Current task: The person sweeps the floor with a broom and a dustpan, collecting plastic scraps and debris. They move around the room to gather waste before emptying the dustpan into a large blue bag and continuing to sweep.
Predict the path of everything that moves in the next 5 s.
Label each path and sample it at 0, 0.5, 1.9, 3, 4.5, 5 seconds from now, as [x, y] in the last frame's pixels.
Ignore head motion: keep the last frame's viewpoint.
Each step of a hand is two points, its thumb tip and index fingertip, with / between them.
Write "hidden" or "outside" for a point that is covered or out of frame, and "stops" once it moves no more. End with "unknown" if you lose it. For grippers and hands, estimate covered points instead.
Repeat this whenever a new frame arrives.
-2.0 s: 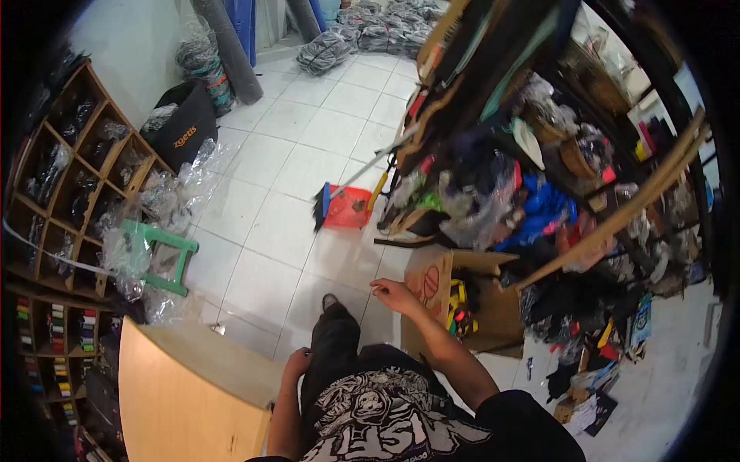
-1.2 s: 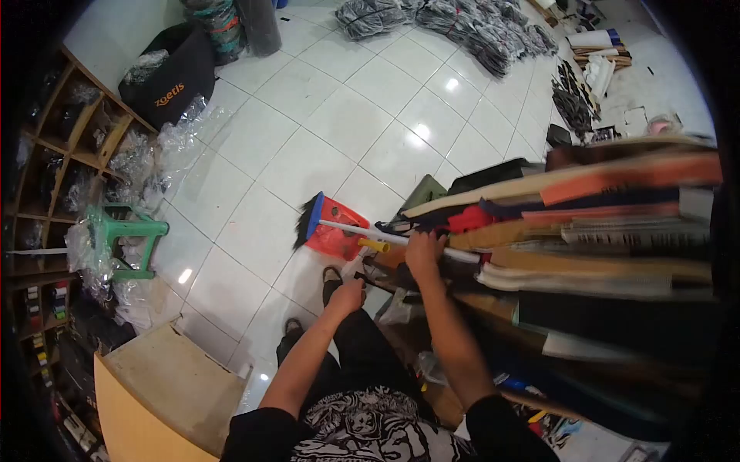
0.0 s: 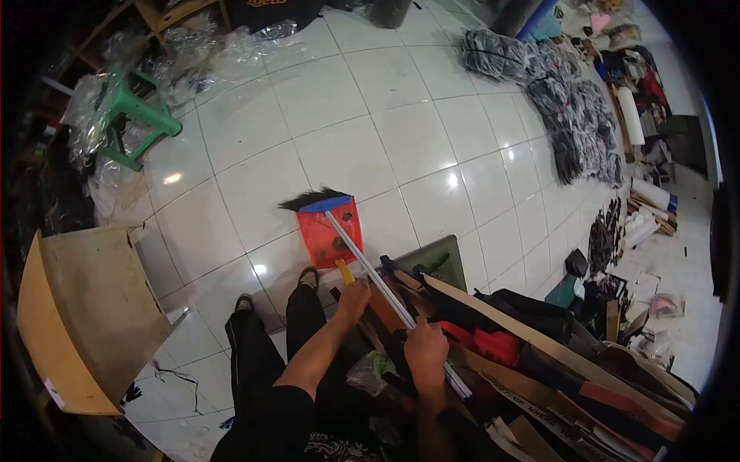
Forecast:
blue broom with grey handle: [372, 273] [359, 268] [148, 190] [197, 219] [177, 376] [176, 438]
red dustpan with yellow handle: [332, 237] [318, 248] [198, 283] [205, 271] [235, 372] [243, 416]
left hand: [363, 293]/[360, 287] [286, 305]/[283, 303] [173, 345]/[175, 352] [161, 323]/[163, 324] [241, 449]/[247, 446] outside
right hand: [412, 332]/[419, 324] [396, 341]/[403, 334] [106, 197]/[109, 189] [145, 228]/[145, 217] [132, 429]/[126, 416] outside

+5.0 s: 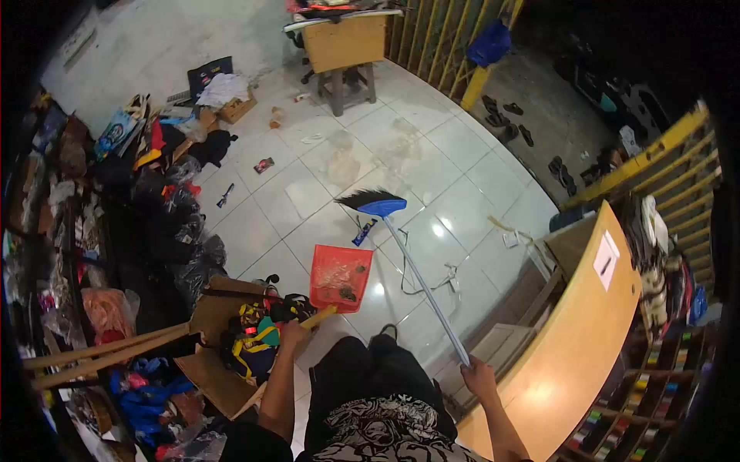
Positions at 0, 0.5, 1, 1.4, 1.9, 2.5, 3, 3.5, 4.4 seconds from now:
blue broom with grey handle: [420, 277] [309, 159] [208, 150] [240, 145] [263, 123] [266, 117] [250, 69] [257, 72] [237, 89]
red dustpan with yellow handle: [340, 280] [269, 221] [236, 208] [239, 212] [232, 202] [208, 145] [211, 113] [222, 108] [237, 105]
red snack wrapper: [264, 165] [264, 165] [264, 165] [264, 165] [238, 113] [254, 112] [309, 178] stops
clear plastic bag with orange contents: [276, 118] [276, 118] [276, 118] [276, 118] [276, 118] [276, 118] [276, 118] [276, 118] [231, 84]
left hand: [306, 330]/[300, 329] [260, 266]/[256, 271] [242, 239]/[241, 244] [241, 243]/[241, 248] [227, 229]/[226, 235] [191, 167]/[189, 171] [194, 131]/[193, 135] [205, 122]/[205, 125] [221, 115]/[221, 116]
right hand: [463, 367]/[467, 358] [367, 202]/[368, 193] [234, 147]/[235, 145] [272, 135]/[273, 135] [300, 122]/[302, 120] [282, 115]/[287, 116] [259, 76]/[263, 75] [262, 76]/[265, 78] [225, 89]/[232, 93]

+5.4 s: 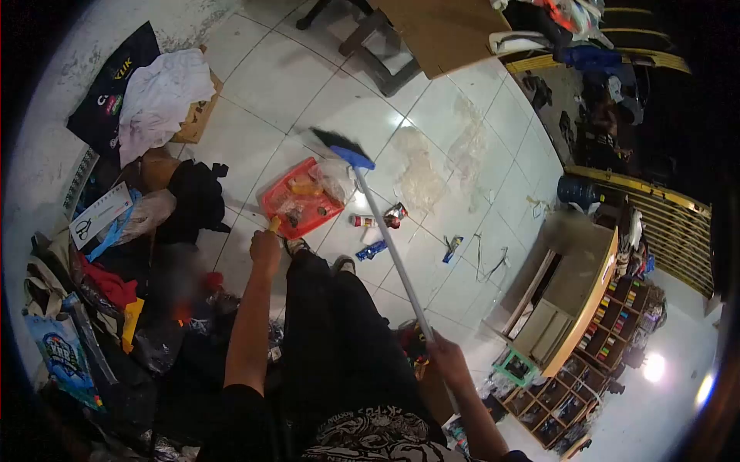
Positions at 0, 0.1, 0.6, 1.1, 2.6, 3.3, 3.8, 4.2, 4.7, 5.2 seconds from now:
blue broom with grey handle: [390, 245] [405, 242] [373, 311] [372, 314] [289, 137] [348, 195] [346, 226] [350, 220] [353, 241] [353, 270]
red dustpan with yellow handle: [301, 200] [301, 201] [313, 222] [322, 238] [281, 223] [273, 231] [267, 232] stops
clear plastic bag with orange contents: [304, 186] [307, 187] [299, 219] hidden [271, 229] [261, 235] [255, 234] [256, 235] [255, 242] [251, 237]
crumpled clear plastic scrap: [335, 177] [339, 181] hidden hidden [288, 209] [282, 218] [276, 219] [277, 219] [275, 226] [275, 230]
left hand: [272, 240]/[270, 241] [274, 239]/[271, 240] [289, 253]/[286, 250] [292, 278]/[288, 273] [265, 274]/[260, 275] [254, 272]/[247, 274] [243, 273]/[240, 276] [248, 278]/[245, 280] [247, 278]/[245, 282] [242, 281]/[238, 283]
right hand: [430, 345]/[431, 332] [433, 332]/[436, 320] [407, 382]/[405, 370] [410, 390]/[414, 374] [336, 175]/[336, 166] [413, 270]/[414, 250] [419, 302]/[417, 281] [418, 302]/[410, 276] [425, 320]/[416, 296] [430, 354]/[428, 333]

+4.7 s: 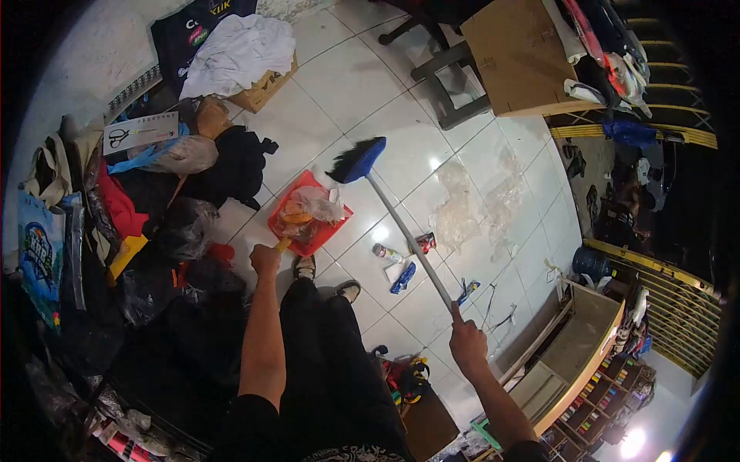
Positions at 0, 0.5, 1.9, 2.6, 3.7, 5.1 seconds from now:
blue broom with grey handle: [407, 234] [401, 263] [435, 329] [398, 337] [447, 383] [510, 450]
red dustpan with yellow handle: [309, 216] [305, 212] [365, 232] [364, 241] [439, 268] [511, 423]
red snack wrapper: [424, 243] [424, 243] [404, 245] hidden hidden hidden
clear plastic bag with orange contents: [296, 215] [292, 209] [360, 221] [360, 234] [423, 262] [515, 418]
small white and red bottle: [387, 253] [387, 253] [395, 253] hidden [414, 323] hidden
crumpled clear plastic scrap: [323, 204] [321, 209] [381, 241] [374, 254] hidden hidden
left hand: [274, 249]/[270, 254] [267, 251]/[262, 252] [317, 235]/[314, 231] [327, 256]/[323, 253] [389, 278]/[384, 260] [524, 406]/[523, 404]
right hand: [460, 331]/[457, 304] [459, 368]/[462, 344] [420, 403]/[427, 394] [394, 421]/[399, 407] outside/[428, 456] outside

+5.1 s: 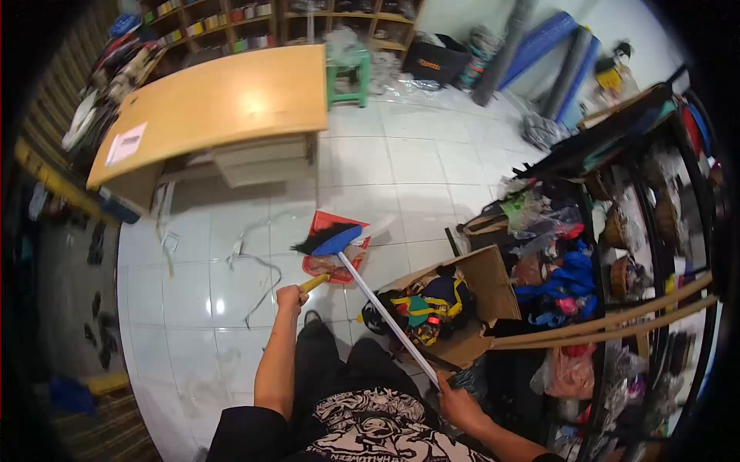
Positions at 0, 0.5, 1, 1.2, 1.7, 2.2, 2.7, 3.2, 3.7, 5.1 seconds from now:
blue broom with grey handle: [382, 310] [421, 211] [472, 137] [487, 116] [517, 107] [553, 110] [580, 117] [602, 128] [608, 123] [592, 112]
red dustpan with yellow handle: [334, 254] [392, 179] [452, 125] [470, 115] [508, 108] [544, 112] [576, 118] [596, 123] [600, 116] [594, 98]
clear plastic bag with orange contents: [324, 264] [360, 209] [413, 158] [435, 149] [475, 137] [513, 136] [549, 139] [572, 139] [581, 130] [572, 93]
left hand: [300, 288]/[299, 289] [354, 187]/[351, 188] [422, 120]/[421, 121] [445, 105]/[443, 106] [489, 95]/[489, 96] [529, 98]/[528, 99] [563, 105]/[563, 106] [586, 113]/[586, 114] [592, 109]/[592, 110] [596, 104]/[595, 104]
right hand: [441, 399]/[443, 374] [441, 291]/[448, 278] [482, 179]/[486, 173] [491, 139]/[497, 141] [517, 113]/[520, 119] [555, 113]/[558, 117] [581, 117]/[584, 122] [607, 135]/[608, 137] [614, 133]/[615, 133] [595, 120]/[594, 121]

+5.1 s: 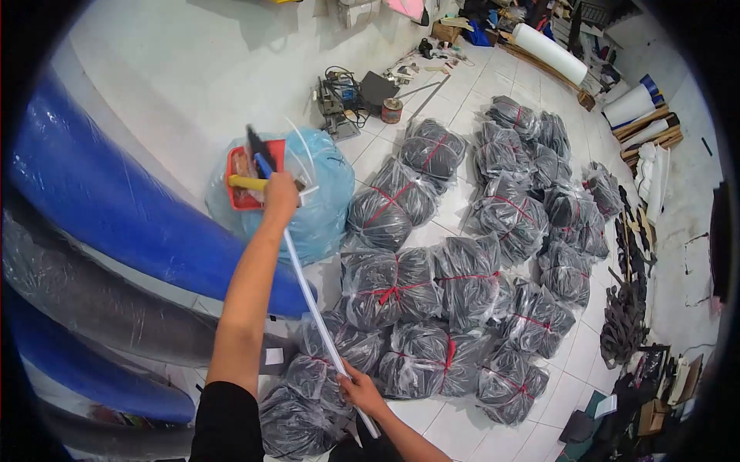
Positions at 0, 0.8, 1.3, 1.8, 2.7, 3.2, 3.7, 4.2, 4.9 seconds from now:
blue broom with grey handle: [305, 289] [344, 275] [313, 291] [330, 286] [317, 305] [379, 434] outside outside hidden
red dustpan with yellow handle: [252, 176] [259, 174] [258, 176] [237, 153] [28, 196] hidden outside hidden hidden
clear plastic bag with orange contents: [244, 165] [274, 172] [288, 181] [279, 196] [279, 196] [279, 196] [279, 196] hidden hidden
left hand: [289, 182]/[286, 182] [279, 238]/[273, 223] [276, 228]/[275, 219] [215, 194]/[216, 182] unknown
right hand: [338, 379]/[339, 360] [384, 389]/[383, 372] [368, 393]/[360, 378] [374, 389]/[369, 374] [374, 404]/[368, 390] outside outside outside unknown

